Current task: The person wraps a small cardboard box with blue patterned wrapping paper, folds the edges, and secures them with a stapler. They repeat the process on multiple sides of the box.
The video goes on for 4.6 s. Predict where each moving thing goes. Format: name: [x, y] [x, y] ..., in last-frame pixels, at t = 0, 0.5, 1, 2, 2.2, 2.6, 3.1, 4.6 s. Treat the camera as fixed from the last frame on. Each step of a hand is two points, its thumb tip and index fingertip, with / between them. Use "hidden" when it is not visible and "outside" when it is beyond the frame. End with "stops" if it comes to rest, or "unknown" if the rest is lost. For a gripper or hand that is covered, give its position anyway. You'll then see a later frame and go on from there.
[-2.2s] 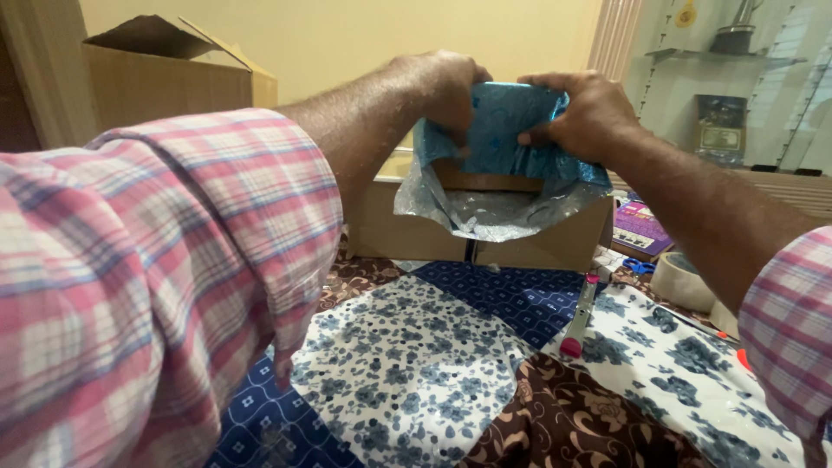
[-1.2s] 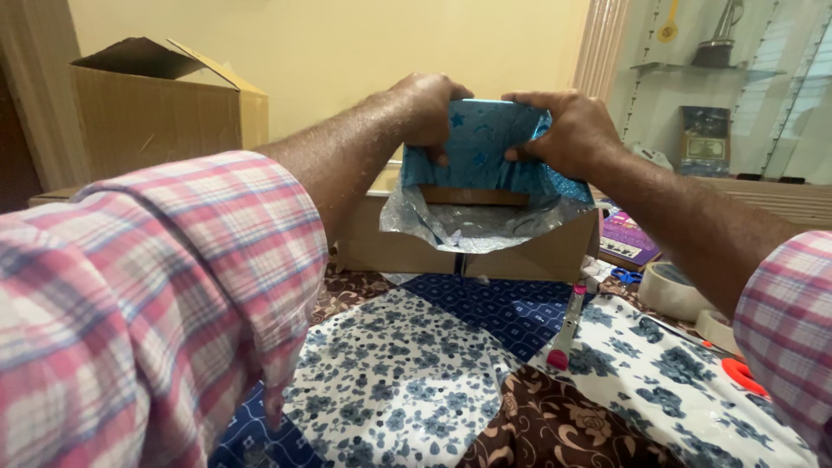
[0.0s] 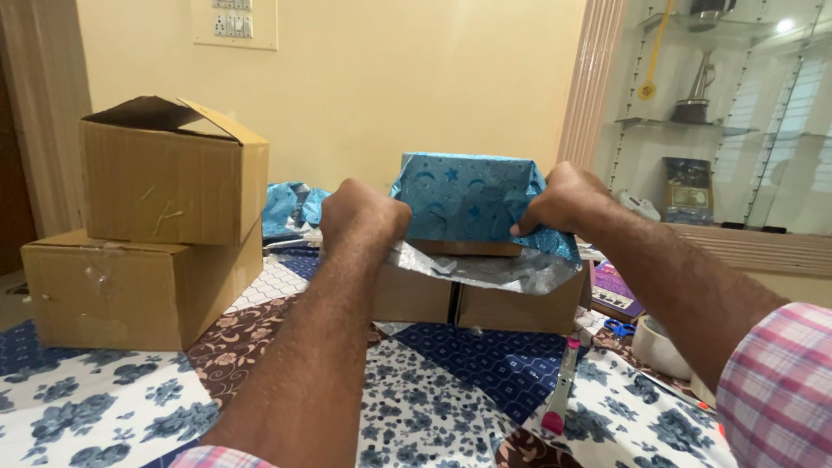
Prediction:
blue patterned wrapping paper: [476, 214] [477, 219] [489, 224] [501, 216] [501, 216] [482, 212] [475, 211] [481, 214]
left hand: [394, 224]/[372, 217] [408, 218]/[393, 226] [417, 212]/[392, 203] [532, 197]/[509, 238] [522, 181]/[498, 224] [518, 169]/[477, 185] [439, 226]/[419, 188] [474, 165]/[459, 142]
right hand: [516, 236]/[547, 215] [528, 239]/[550, 230] [565, 238]/[588, 274] [523, 238]/[486, 263] [527, 235]/[489, 254] [527, 212]/[494, 223] [536, 187]/[500, 206] [503, 197]/[509, 191]

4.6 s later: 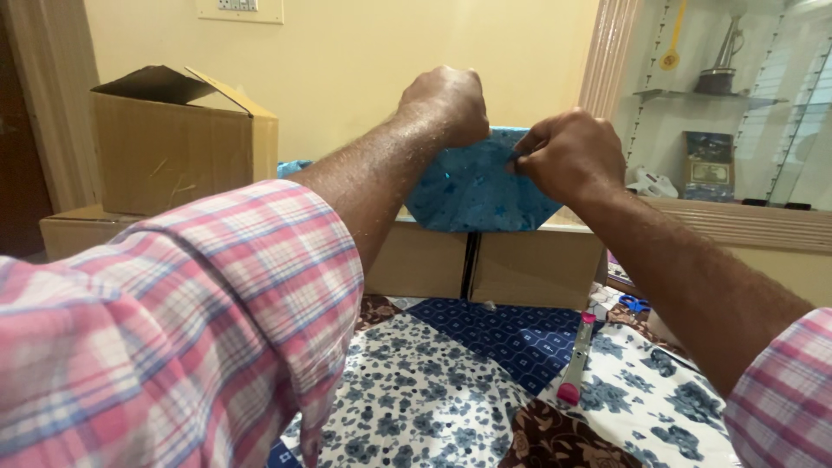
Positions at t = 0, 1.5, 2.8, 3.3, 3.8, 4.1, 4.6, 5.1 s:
pink and silver stapler: [578, 358] [578, 358] [509, 216] [496, 207] [487, 207] [488, 209] [488, 210] [483, 221]
left hand: [481, 130]/[465, 107] [483, 148]/[454, 108] [490, 141]/[465, 109] [485, 124]/[464, 101] [479, 115]/[463, 95] [476, 113]/[462, 95] [502, 122]/[474, 99] [505, 142]/[470, 107]
right hand: [510, 163]/[517, 157] [616, 299]/[617, 311] [504, 155]/[497, 173] [493, 160]/[495, 163] [495, 162]/[498, 166] [495, 163]/[500, 164] [497, 162]/[499, 163] [497, 162]/[505, 172]

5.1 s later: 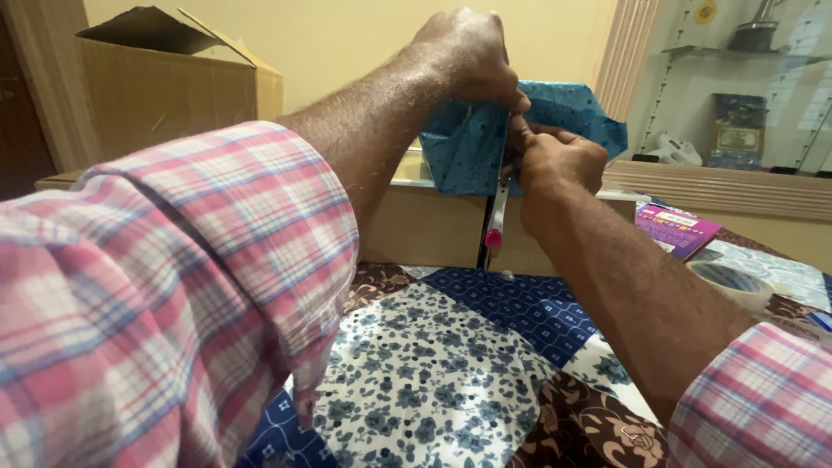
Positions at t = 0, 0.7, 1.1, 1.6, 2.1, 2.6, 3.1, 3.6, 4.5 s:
blue patterned wrapping paper: [502, 140] [503, 143] [502, 142] [509, 141] [509, 142] [503, 121] [498, 123] stops
pink and silver stapler: [502, 182] [493, 180] [495, 180] [523, 239] [587, 353] stops
left hand: [525, 103]/[488, 64] [518, 102]/[485, 71] [520, 110]/[487, 74] [502, 115]/[484, 82] [482, 48]/[467, 51] [412, 125]/[404, 131] [432, 123]/[415, 129] [433, 130]/[431, 126] [421, 124]/[429, 114]
right hand: [516, 123]/[523, 135] [517, 130]/[522, 153] [512, 121]/[523, 132] [550, 161]/[550, 170] [566, 271]/[574, 273] [464, 152]/[455, 138] [465, 132]/[447, 127] [441, 101]/[443, 126] [486, 121]/[480, 120]

